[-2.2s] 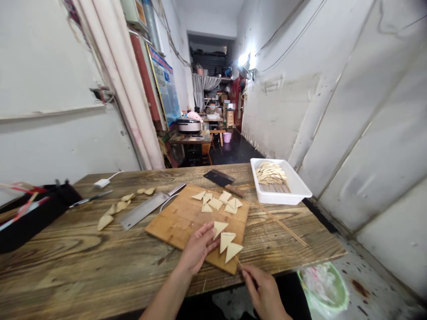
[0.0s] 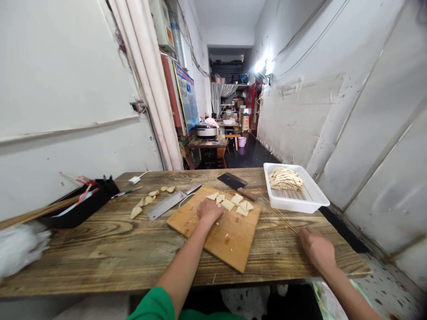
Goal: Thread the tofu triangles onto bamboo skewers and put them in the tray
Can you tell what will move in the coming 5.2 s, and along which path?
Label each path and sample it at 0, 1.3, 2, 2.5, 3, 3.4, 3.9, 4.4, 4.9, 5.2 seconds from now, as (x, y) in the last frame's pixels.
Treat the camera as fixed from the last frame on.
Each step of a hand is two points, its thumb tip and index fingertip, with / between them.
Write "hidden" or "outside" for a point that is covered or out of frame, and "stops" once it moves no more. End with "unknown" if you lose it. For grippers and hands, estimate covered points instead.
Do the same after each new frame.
bamboo skewer: (287, 221) (232, 246) (229, 248) (228, 248) (227, 248) (229, 250) (229, 248) (230, 250) (231, 250) (234, 250)
tofu triangle: hidden (218, 216) (216, 217) (216, 218) (216, 219) (219, 221) (221, 221) (222, 224) (225, 227) (230, 233)
left hand: (222, 206)/(214, 207) (216, 217)/(217, 218) (213, 216)/(216, 215) (214, 217)/(216, 216) (214, 218)/(217, 218) (218, 221)/(219, 221) (218, 218)/(223, 220) (219, 221)/(223, 221) (222, 224)/(225, 223) (227, 230)/(230, 230)
right hand: (301, 232)/(303, 240) (246, 279)/(238, 266) (242, 287)/(235, 270) (243, 288)/(235, 271) (241, 287)/(233, 271) (241, 289)/(235, 273) (243, 287)/(235, 271) (244, 289)/(235, 272) (243, 290)/(235, 273) (244, 285)/(237, 269)

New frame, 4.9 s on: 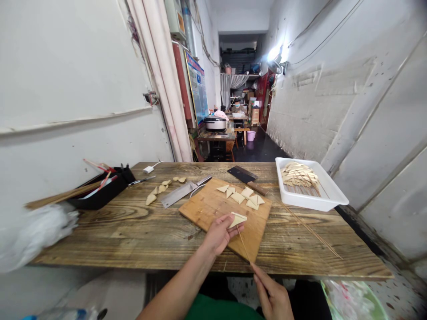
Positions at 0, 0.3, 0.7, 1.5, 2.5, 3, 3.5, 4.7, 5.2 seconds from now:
bamboo skewer: (243, 242) (245, 242) (254, 239) (260, 236) (257, 237) (248, 236) stops
tofu triangle: (238, 220) (243, 225) (253, 231) (259, 232) (256, 234) (250, 237) stops
tofu triangle: (223, 188) (223, 188) (223, 188) (224, 188) (225, 185) (237, 204) (238, 209) stops
left hand: (234, 216)/(237, 216) (239, 222)/(243, 222) (248, 222)/(251, 224) (226, 193)/(224, 187) (222, 186)/(226, 185) (234, 204)/(236, 204) (236, 206)/(235, 206) (236, 207)/(237, 208) (237, 208)/(238, 209)
right hand: (256, 281)/(248, 264) (257, 276)/(249, 260) (263, 266)/(257, 252) (268, 265)/(263, 254) (266, 268)/(260, 256) (262, 272)/(256, 258) (263, 273)/(256, 259) stops

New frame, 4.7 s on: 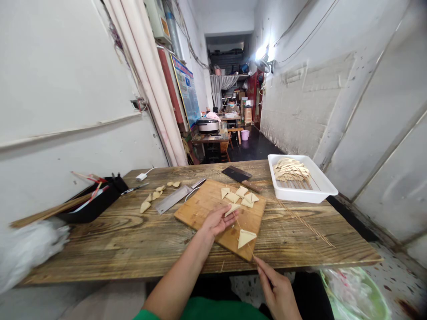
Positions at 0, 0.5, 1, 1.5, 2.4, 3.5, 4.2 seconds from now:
bamboo skewer: (245, 236) (245, 236) (246, 238) (246, 237) (253, 233) (250, 237) (255, 236)
tofu triangle: (246, 237) (245, 237) (246, 238) (246, 237) (255, 229) (250, 236) (256, 236)
tofu triangle: (234, 208) (235, 209) (238, 213) (238, 214) (248, 219) (249, 225) (253, 224)
left hand: (230, 207)/(231, 207) (231, 207)/(233, 208) (236, 213)/(237, 212) (235, 210)/(237, 211) (252, 227)/(254, 229) (248, 219)/(252, 221) (233, 190)/(228, 189)
right hand: (259, 272)/(252, 257) (259, 272)/(252, 257) (259, 273)/(252, 259) (259, 273)/(252, 258) (261, 263)/(255, 248) (260, 268)/(253, 253) (266, 266)/(259, 253)

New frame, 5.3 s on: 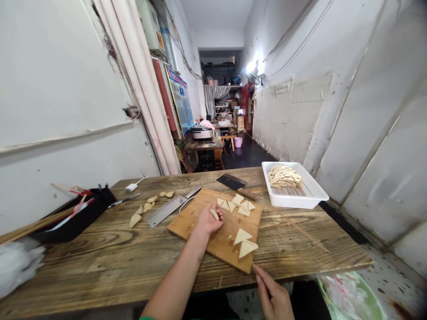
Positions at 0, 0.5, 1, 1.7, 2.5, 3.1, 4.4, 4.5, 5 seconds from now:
tofu triangle: (214, 213) (223, 225) (224, 226) (230, 217) (229, 218) (229, 219) (235, 225) (235, 225) (237, 227)
left hand: (213, 203)/(219, 206) (221, 212)/(221, 215) (225, 225)/(224, 222) (225, 216)/(225, 216) (226, 217)/(224, 216) (226, 218)/(225, 217) (233, 221)/(235, 222) (233, 222)/(234, 223) (236, 224)/(237, 225)

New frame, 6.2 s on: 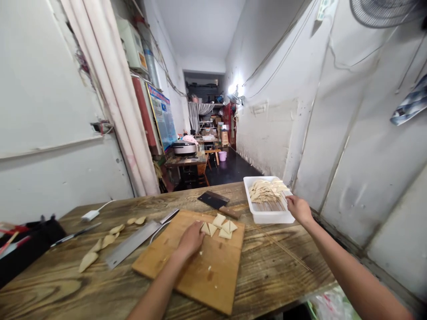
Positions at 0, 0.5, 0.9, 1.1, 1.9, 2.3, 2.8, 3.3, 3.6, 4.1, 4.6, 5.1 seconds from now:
bamboo skewer: (282, 192) (265, 185) hidden hidden hidden hidden hidden hidden hidden hidden hidden hidden
bamboo skewer: (290, 253) (290, 253) (290, 253) (285, 249) (269, 236) (275, 241) (243, 287) (234, 290) (227, 294) (220, 285) stops
tofu triangle: (282, 190) (266, 184) hidden hidden hidden hidden hidden hidden hidden hidden hidden hidden
tofu triangle: (278, 186) (263, 180) hidden hidden hidden hidden hidden hidden hidden hidden hidden hidden
tofu triangle: (275, 182) (259, 176) hidden hidden hidden hidden hidden hidden hidden hidden hidden hidden
tofu triangle: hidden hidden hidden hidden (200, 235) (196, 235) (189, 230) (190, 236) (188, 245) (194, 246) (196, 249) (199, 251)
left hand: (203, 233)/(204, 223) (201, 231)/(205, 221) (197, 230)/(205, 222) (194, 231)/(203, 223) (200, 237)/(201, 234) (198, 233)/(197, 231) (190, 231)/(189, 238) (184, 234)/(187, 238) (190, 239)/(189, 239) (200, 250)/(201, 245) (194, 245)/(197, 245) (198, 245)/(200, 246)
right hand: (285, 198)/(286, 198) (269, 192)/(271, 190) unknown

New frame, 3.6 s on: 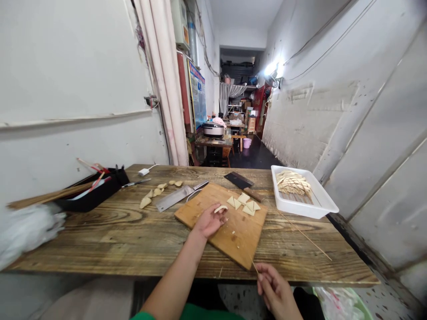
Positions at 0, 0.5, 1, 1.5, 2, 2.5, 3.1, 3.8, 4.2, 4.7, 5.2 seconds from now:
bamboo skewer: (250, 255) (244, 247) (242, 245) (242, 245) (242, 245) (243, 247) (244, 248) (249, 250) (255, 247) (259, 242) (260, 245)
tofu triangle: (221, 209) (226, 211) (228, 214) (229, 215) (231, 217) (235, 221) (239, 226) (247, 236) (258, 245) (263, 249) (264, 253)
left hand: (221, 205)/(221, 205) (229, 216)/(229, 212) (224, 211)/(227, 212) (227, 212)/(229, 213) (230, 213)/(231, 215) (235, 217)/(236, 221) (240, 222)/(241, 226) (247, 230)/(250, 236) (258, 238)/(261, 246) (234, 198)/(228, 198) (239, 204)/(237, 195)
right hand: (259, 272)/(252, 268) (258, 277)/(252, 267) (257, 282)/(250, 266) (257, 279)/(250, 264) (257, 278)/(250, 263) (258, 282)/(250, 266) (257, 283)/(251, 266) (257, 275)/(251, 264) (259, 258)/(252, 252) (268, 265)/(261, 259) (270, 269)/(262, 263)

